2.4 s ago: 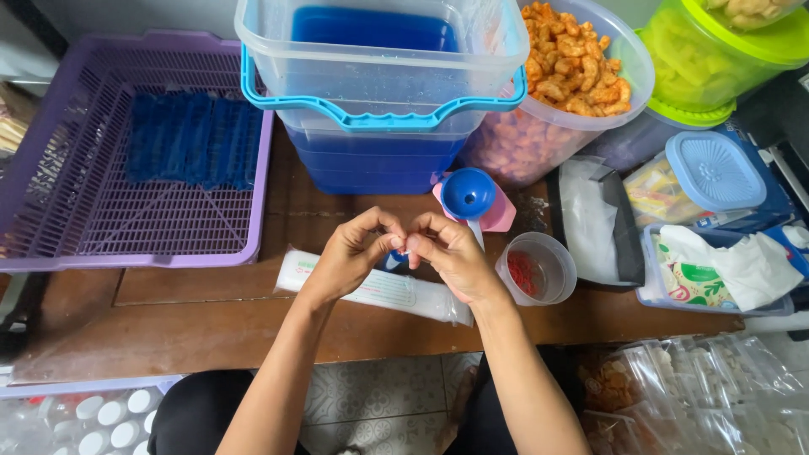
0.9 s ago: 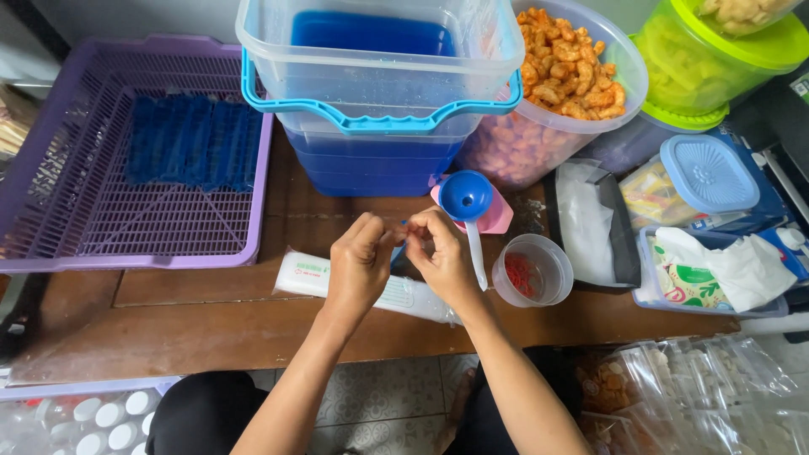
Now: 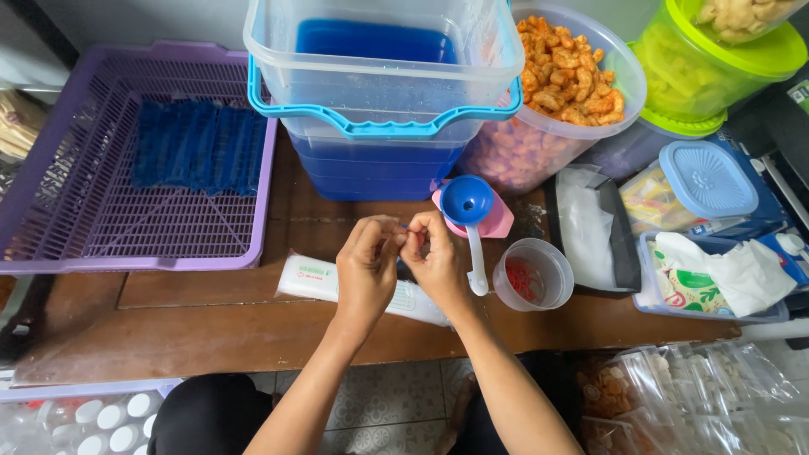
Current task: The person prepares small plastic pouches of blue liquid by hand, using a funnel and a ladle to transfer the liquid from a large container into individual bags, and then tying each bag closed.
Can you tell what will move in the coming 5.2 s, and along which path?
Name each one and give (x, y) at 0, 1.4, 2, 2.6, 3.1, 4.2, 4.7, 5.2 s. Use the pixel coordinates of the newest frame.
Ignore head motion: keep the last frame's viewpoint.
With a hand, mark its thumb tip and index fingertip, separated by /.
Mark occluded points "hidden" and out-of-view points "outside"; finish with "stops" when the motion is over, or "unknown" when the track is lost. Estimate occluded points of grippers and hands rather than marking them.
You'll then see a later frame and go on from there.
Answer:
left hand: (398, 233)/(402, 235) (400, 238)/(401, 239) (403, 245)/(402, 241) (392, 245)/(390, 241) (390, 239)/(385, 240) (397, 242)/(394, 240) stops
right hand: (410, 233)/(413, 232) (406, 245)/(412, 246) (406, 242)/(405, 247) (403, 243)/(403, 242) (397, 241)/(398, 234) (412, 240)/(411, 239) (399, 248)/(402, 234) (405, 252)/(405, 235)

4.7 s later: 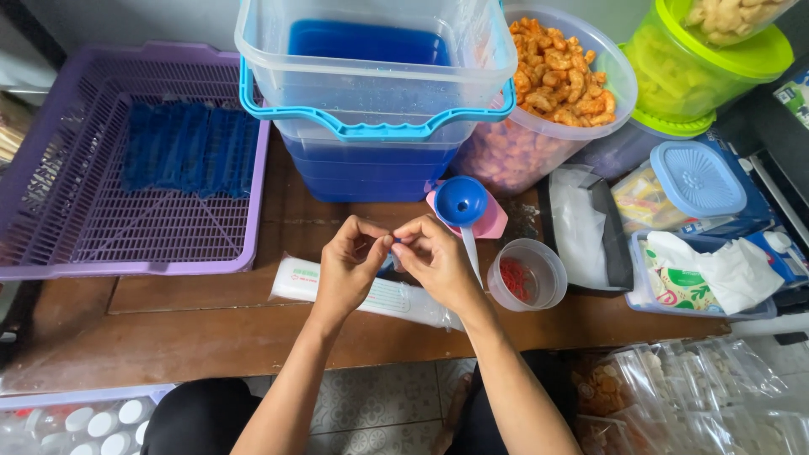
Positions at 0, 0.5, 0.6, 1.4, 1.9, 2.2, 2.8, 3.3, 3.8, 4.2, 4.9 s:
left hand: (391, 240)/(388, 238) (397, 242)/(392, 239) (394, 241)/(389, 239) (398, 243)/(394, 240) (399, 247)/(396, 245) (398, 245)/(398, 245) (400, 248)/(399, 248) (394, 251)/(393, 252) (385, 245)/(388, 246) (403, 252)/(401, 252) (408, 248)/(408, 249)
right hand: (394, 250)/(397, 236) (400, 254)/(399, 237) (402, 249)/(399, 238) (401, 242)/(401, 240) (401, 241)/(400, 240) (400, 247)/(399, 238) (411, 238)/(411, 238) (406, 244)/(410, 238) (407, 245)/(421, 232) (407, 245)/(420, 248) (406, 235)/(406, 231)

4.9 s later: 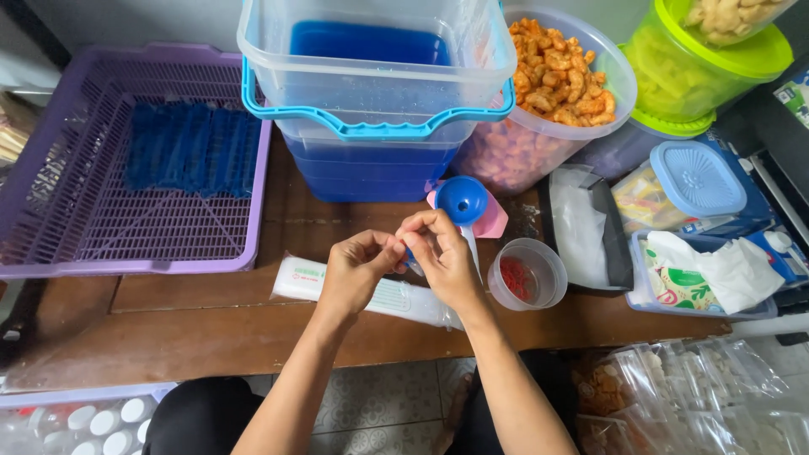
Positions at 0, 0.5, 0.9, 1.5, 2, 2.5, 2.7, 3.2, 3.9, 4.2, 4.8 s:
small pouch of blue liquid: (404, 262) (396, 262) (391, 258) (394, 258) (395, 258) (389, 259) (392, 259) (391, 257) (387, 247) (399, 243) (190, 154)
left hand: (408, 247)/(409, 248) (402, 240)/(403, 240) (395, 234)/(396, 232) (397, 237)/(399, 235) (393, 238)/(402, 242) (397, 241)/(398, 240) (393, 240)/(394, 240) (373, 241)/(375, 243) (380, 239)/(383, 226) (384, 260)/(382, 243) (181, 189)/(163, 165)
right hand: (406, 234)/(406, 230) (402, 240)/(401, 237) (401, 241)/(398, 242) (398, 244)/(402, 231) (402, 240)/(406, 243) (405, 241)/(413, 236) (404, 239)/(416, 230) (420, 240)/(434, 236) (400, 248)/(404, 231) (394, 258)/(409, 230) (193, 175)/(216, 142)

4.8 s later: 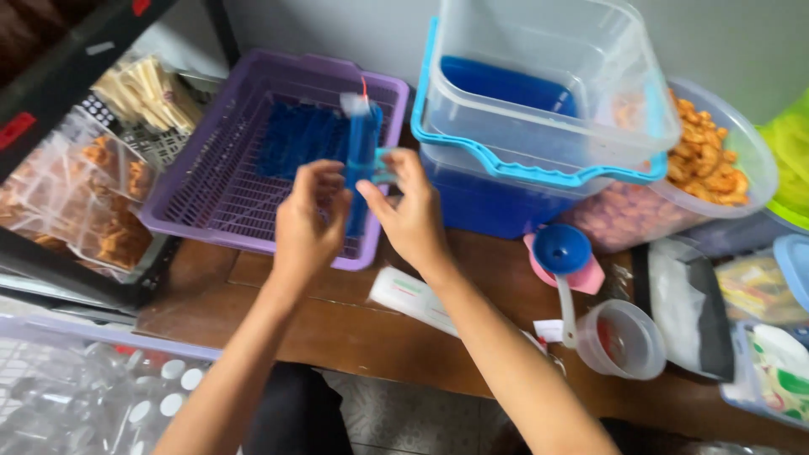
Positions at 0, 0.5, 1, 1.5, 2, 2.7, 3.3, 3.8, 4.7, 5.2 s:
small pouch of blue liquid: (362, 164) (264, 113) (275, 147) hidden hidden hidden hidden hidden hidden hidden
left hand: (346, 193)/(339, 170) (259, 142)/(247, 125) (264, 147)/(273, 140) (337, 219)/(346, 202) (476, 372)/(487, 364) (503, 361)/(511, 345) stops
right hand: (359, 184)/(383, 158) (264, 133)/(266, 124) (281, 145)/(284, 135) (360, 229)/(349, 213) (548, 372)/(541, 354) (528, 365)/(539, 351) (550, 369)/(557, 355) (539, 380)/(553, 357) (563, 371)/(574, 358) (548, 372)/(565, 360)

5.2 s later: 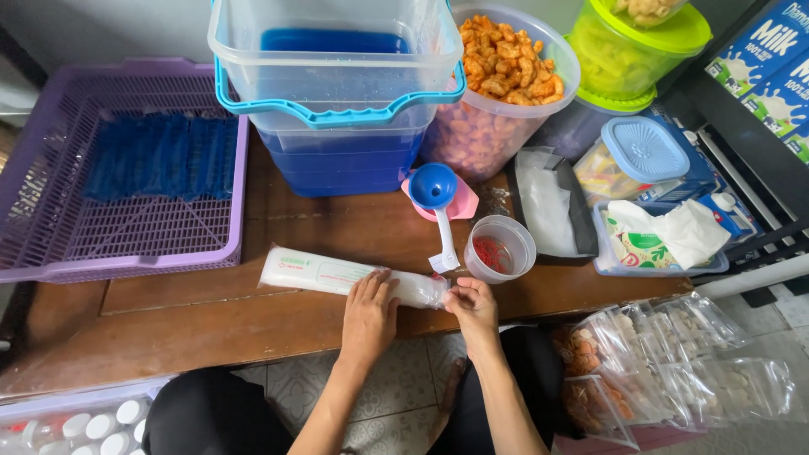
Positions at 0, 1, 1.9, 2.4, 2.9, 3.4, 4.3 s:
empty clear plastic bag: hidden (462, 288) (449, 283) (445, 278) (358, 241) (323, 248) (345, 258)
left hand: (396, 302)/(397, 284) (422, 302)/(417, 283) (448, 285)/(447, 290) (446, 271)/(456, 269) (297, 235)/(313, 225) (296, 248)/(308, 245) (308, 241)/(320, 240)
right hand: (445, 296)/(459, 281) (478, 285)/(489, 270) (442, 292)/(452, 280) (442, 299)/(448, 291) (473, 297)/(467, 268) (425, 270)/(408, 238) (370, 288)/(364, 273)

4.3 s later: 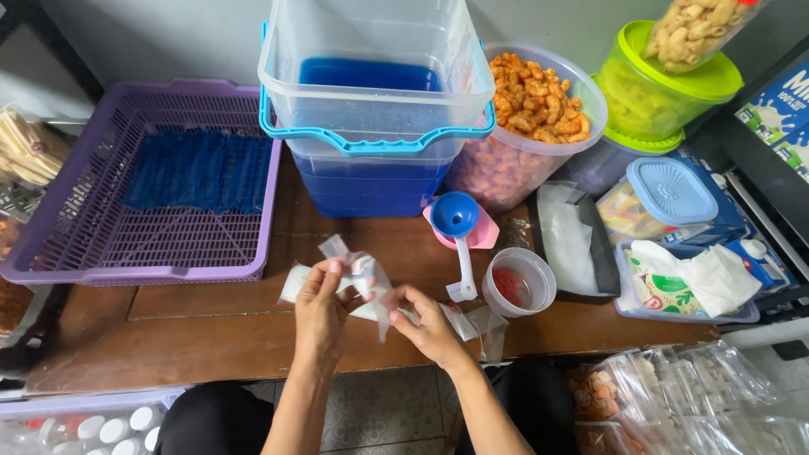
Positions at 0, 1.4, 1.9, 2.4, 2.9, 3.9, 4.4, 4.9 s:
empty clear plastic bag: (367, 281) (403, 301) (401, 308) (389, 321) (385, 313) (387, 327) (381, 315) (374, 306)
left hand: (333, 262)/(344, 262) (410, 303)/(404, 296) (402, 294)/(408, 292) (402, 277)/(405, 275) (389, 266)/(407, 259) (397, 279)/(410, 289) (398, 285)/(411, 262) (391, 276)/(411, 266)
right hand: (389, 312)/(384, 297) (411, 290)/(411, 276) (408, 285)/(405, 284) (421, 261)/(411, 255) (414, 257)/(409, 244) (404, 275)/(398, 268) (412, 263)/(408, 271) (410, 267)/(405, 274)

